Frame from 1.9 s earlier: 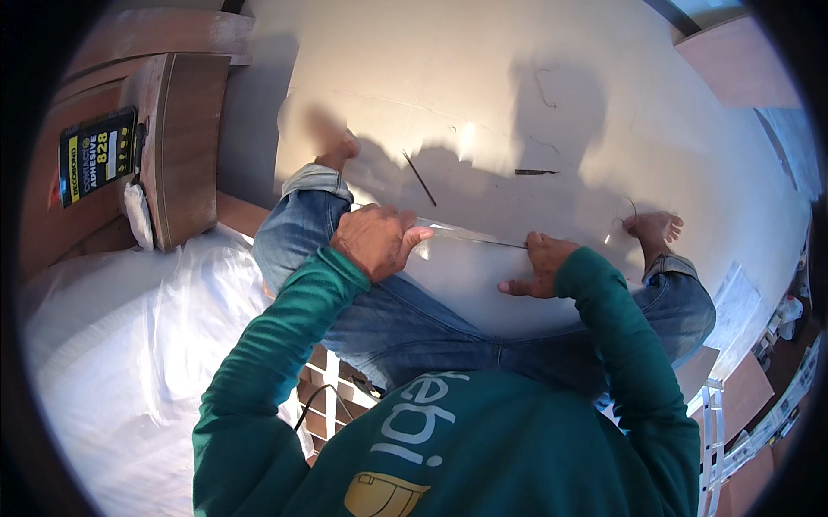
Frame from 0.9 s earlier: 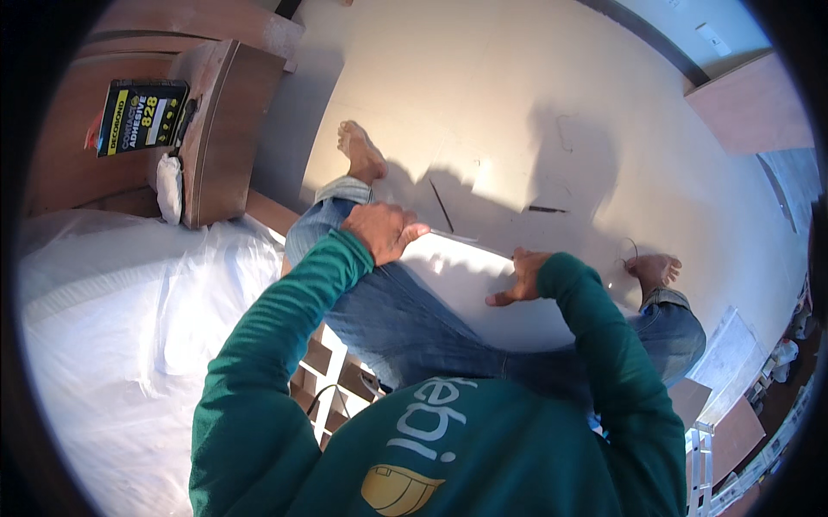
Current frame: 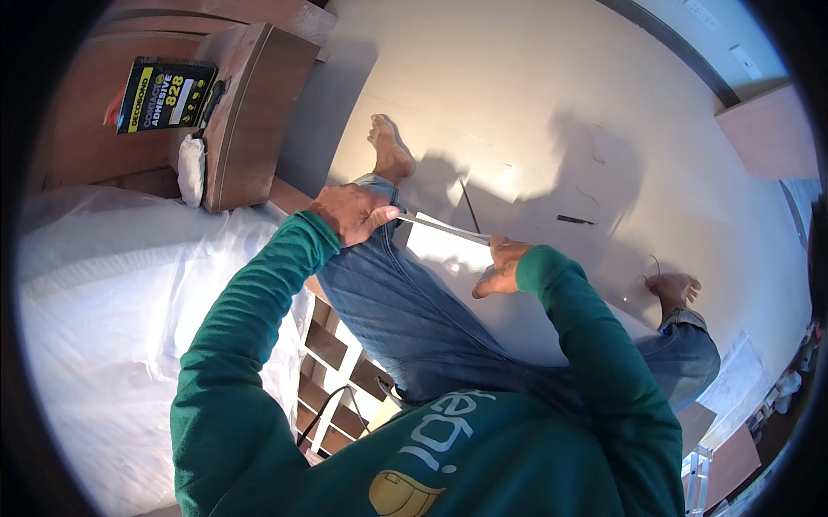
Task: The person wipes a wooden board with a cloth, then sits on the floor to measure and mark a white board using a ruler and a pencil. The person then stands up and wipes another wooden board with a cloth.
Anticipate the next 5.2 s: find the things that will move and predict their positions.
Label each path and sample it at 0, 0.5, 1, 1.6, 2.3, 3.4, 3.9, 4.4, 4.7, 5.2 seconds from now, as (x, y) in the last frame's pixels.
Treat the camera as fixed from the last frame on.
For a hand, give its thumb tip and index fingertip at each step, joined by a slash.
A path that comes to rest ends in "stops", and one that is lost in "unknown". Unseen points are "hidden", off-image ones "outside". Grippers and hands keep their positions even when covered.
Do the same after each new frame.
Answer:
steel ruler: (442, 227) (446, 227) (551, 193) (680, 221) (527, 261) (505, 262) (503, 255) (486, 246) (468, 240) (451, 231)
left hand: (401, 209)/(380, 213) (407, 203)/(394, 204) (462, 180)/(448, 133) (511, 295)/(511, 253) (473, 249)/(462, 222) (468, 260)/(444, 243) (475, 247)/(441, 239) (456, 231)/(424, 225) (435, 229)/(408, 226) (415, 215)/(398, 213)
right hand: (479, 297)/(505, 254) (483, 291)/(507, 243) (562, 208)/(570, 223) (677, 262)/(660, 284) (587, 291)/(580, 272) (529, 306)/(563, 290) (526, 301)/(557, 287) (505, 288)/(536, 275) (491, 287)/(524, 269) (470, 278)/(504, 259)

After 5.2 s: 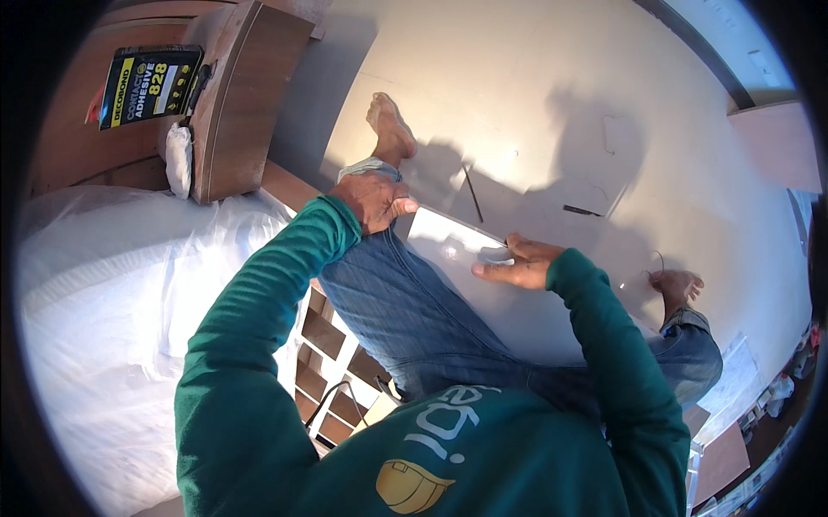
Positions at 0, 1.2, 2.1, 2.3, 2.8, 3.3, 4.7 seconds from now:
steel ruler: (455, 222) (628, 210) (570, 277) (551, 284) (559, 279) (580, 291) (648, 322)
left hand: (418, 205)/(398, 202) (565, 266)/(572, 237) (492, 239)/(513, 233) (471, 246)/(496, 237) (512, 263)/(506, 244) (551, 276)/(540, 263) (628, 308)/(613, 290)
right hand: (475, 275)/(510, 252) (635, 267)/(616, 280) (610, 315)/(621, 315) (592, 323)/(603, 324) (600, 318)/(605, 317) (616, 325)/(619, 323) (675, 340)/(678, 339)

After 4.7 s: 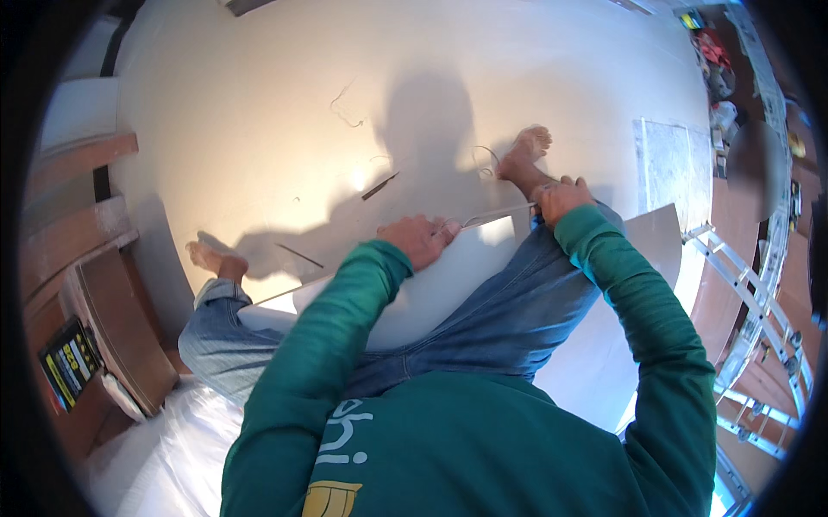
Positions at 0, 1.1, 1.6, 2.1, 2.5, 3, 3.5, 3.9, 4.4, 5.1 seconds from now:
steel ruler: (495, 213) (629, 118) (618, 89) (634, 77) (571, 7) (495, 25) (395, 90) (374, 109) (383, 126) (362, 165)
left hand: (454, 226)/(436, 223) (478, 251)/(502, 231) (295, 281)/(277, 257) (314, 372)/(294, 359) (310, 378)/(298, 370) (308, 381)/(297, 371) (295, 365)/(292, 361) (330, 379)/(332, 387) (338, 387)/(343, 390) (338, 396)/(310, 388)
right hand: (544, 198)/(549, 194) (619, 182)/(619, 183) (619, 142)/(620, 142) (626, 116)/(629, 118) (569, 89)/(565, 101) (505, 101)/(515, 125) (435, 147)/(461, 169) (426, 157)/(453, 172) (425, 171)/(445, 180) (409, 195)/(431, 192)

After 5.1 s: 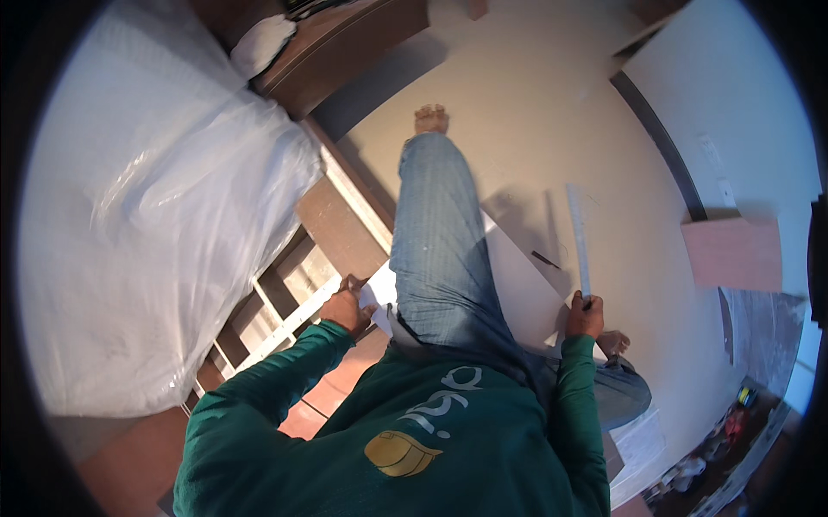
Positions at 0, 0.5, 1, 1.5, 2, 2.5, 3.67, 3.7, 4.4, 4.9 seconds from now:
steel ruler: (581, 249) (542, 245) (561, 251) (721, 290) (761, 353) (765, 350) (774, 244) (775, 240) (741, 187) (757, 151)
white laminated plywood board: (515, 291) (515, 291) (515, 291) (515, 291) (515, 291) (515, 291) (482, 302) (483, 304) (574, 471) (744, 386)
left hand: (371, 311)/(361, 278) (356, 317)/(353, 281) (360, 271)/(347, 250) (662, 113)/(665, 106) (757, 358)/(750, 354) (776, 319)/(772, 318) (794, 217)/(794, 209) (794, 213)/(794, 205) (749, 155)/(741, 145) (759, 120)/(752, 107)
right hand: (577, 291)/(583, 304) (548, 289)/(557, 302) (557, 297)/(562, 309) (700, 320)/(688, 327) (741, 376)/(728, 372) (670, 206)/(663, 190) (423, 230)/(412, 194) (422, 232)/(411, 197) (596, 509)/(572, 499) (759, 358)/(746, 387)

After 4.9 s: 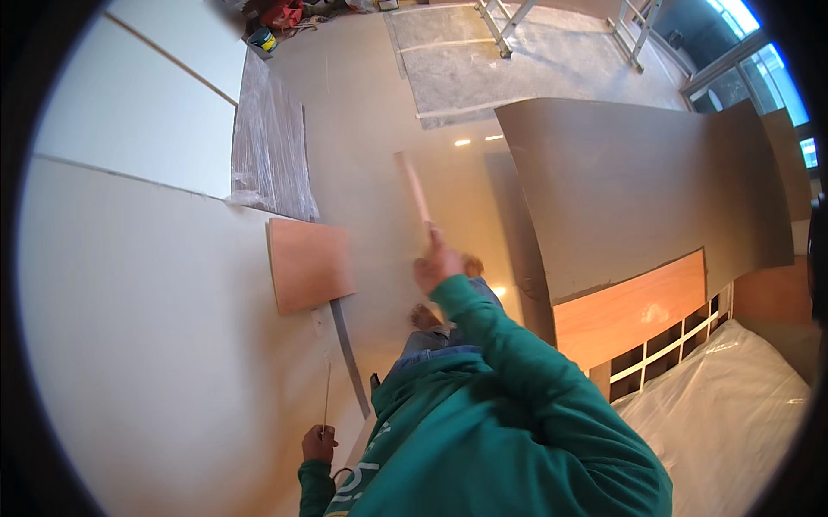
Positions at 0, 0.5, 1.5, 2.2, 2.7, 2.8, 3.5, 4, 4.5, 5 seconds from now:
steel ruler: (326, 398) (296, 303) (592, 328) (659, 415) (666, 402) (670, 401) hidden hidden hidden hidden
white laminated plywood board: (418, 207) (353, 244) (555, 332) (615, 372) (603, 362) (604, 360) (589, 319) (586, 322) (601, 313) (599, 330)
white cloth: (579, 495) (579, 495) (579, 495) (579, 495) (579, 495) (579, 495) (566, 484) (604, 499) (631, 441) (660, 472)
left hand: (330, 429)/(331, 436) (300, 345)/(305, 335) (543, 368)/(560, 350) (641, 431)/(636, 416) (667, 401)/(648, 397) (671, 398)/(653, 395) (653, 421)/(639, 411) (662, 413)/(647, 409) (666, 419)/(657, 395) (668, 410)/(643, 411)
right hand: (423, 261)/(433, 224) (344, 251)/(357, 218) (579, 388)/(600, 386) (629, 424)/(640, 429) (648, 400)/(651, 410) (652, 397)/(650, 407) (560, 481)/(541, 484) (574, 491)/(576, 492) (608, 408)/(605, 406) (637, 431)/(635, 430)

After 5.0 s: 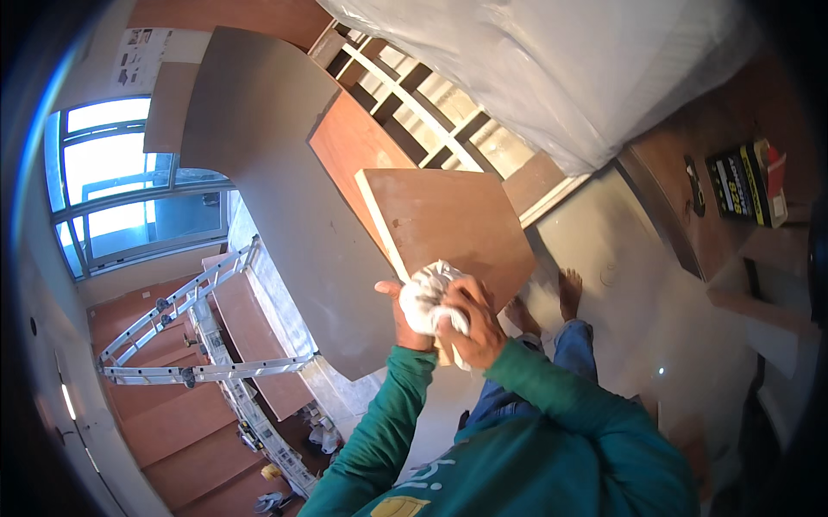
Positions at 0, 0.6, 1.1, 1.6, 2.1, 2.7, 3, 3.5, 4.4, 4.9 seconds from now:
white laminated plywood board: (448, 239) (442, 248) (449, 246) (412, 277) (358, 275) (421, 277) (446, 265) (457, 251) (461, 241) (461, 240)
white cloth: (433, 300) (462, 226) (531, 251) (440, 165) (414, 281) (689, 199) (694, 151) (685, 162) stops
left hand: (382, 279)/(432, 271) (414, 281)/(426, 294) (443, 286)/(441, 283) (352, 370)/(350, 339) (286, 406)/(272, 351) (353, 347)/(364, 328) (401, 318)/(405, 314) (449, 310)/(446, 288) (452, 294)/(448, 276) (449, 288)/(446, 270)
right hand: (438, 322)/(447, 303) (455, 216)/(467, 209) (517, 227)/(525, 228) (426, 202)/(440, 184) (411, 295)/(413, 260) (656, 196)/(674, 195) (669, 170)/(683, 166) (445, 230)/(445, 216) (464, 227)/(459, 207) (423, 237)/(418, 201)

